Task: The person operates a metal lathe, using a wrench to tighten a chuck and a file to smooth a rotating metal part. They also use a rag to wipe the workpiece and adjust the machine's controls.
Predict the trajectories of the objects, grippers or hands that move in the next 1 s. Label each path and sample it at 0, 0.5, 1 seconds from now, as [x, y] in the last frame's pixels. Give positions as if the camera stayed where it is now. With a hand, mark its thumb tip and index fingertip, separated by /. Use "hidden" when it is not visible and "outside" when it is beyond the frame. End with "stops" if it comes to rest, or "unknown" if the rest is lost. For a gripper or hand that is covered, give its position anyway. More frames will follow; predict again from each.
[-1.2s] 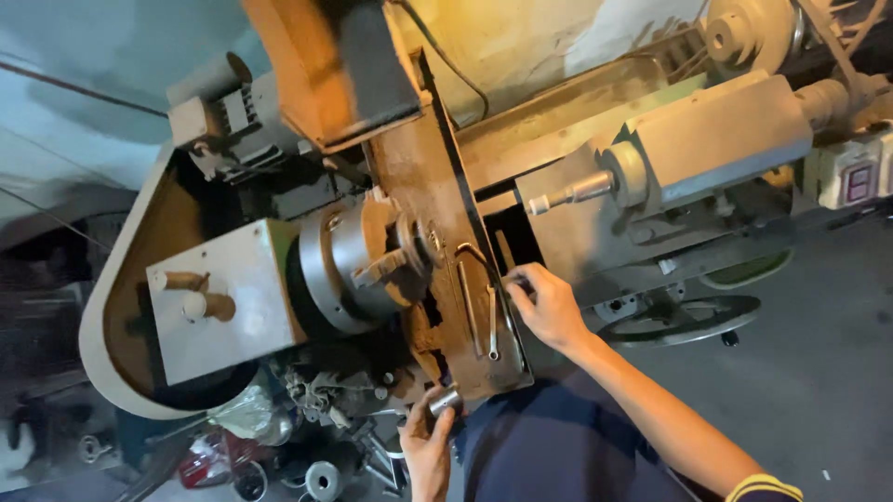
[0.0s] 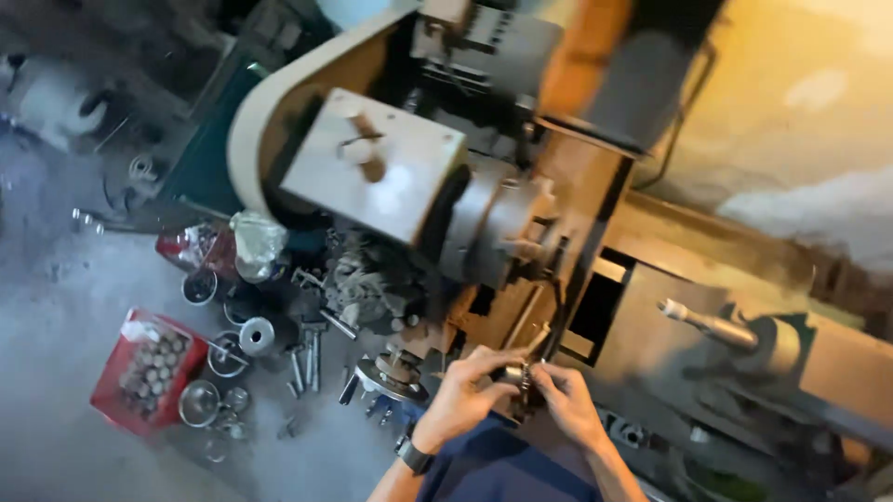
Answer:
shiny metal cylinder: [512, 374] [450, 298] [376, 208]
small metal ring workpiece: [530, 375] [489, 399] [554, 391]
left hand: [510, 384]/[518, 351] [378, 223]/[378, 188] [399, 282]/[388, 256]
right hand: [531, 373]/[521, 368] [491, 377]/[482, 388] [571, 398]/[567, 399]

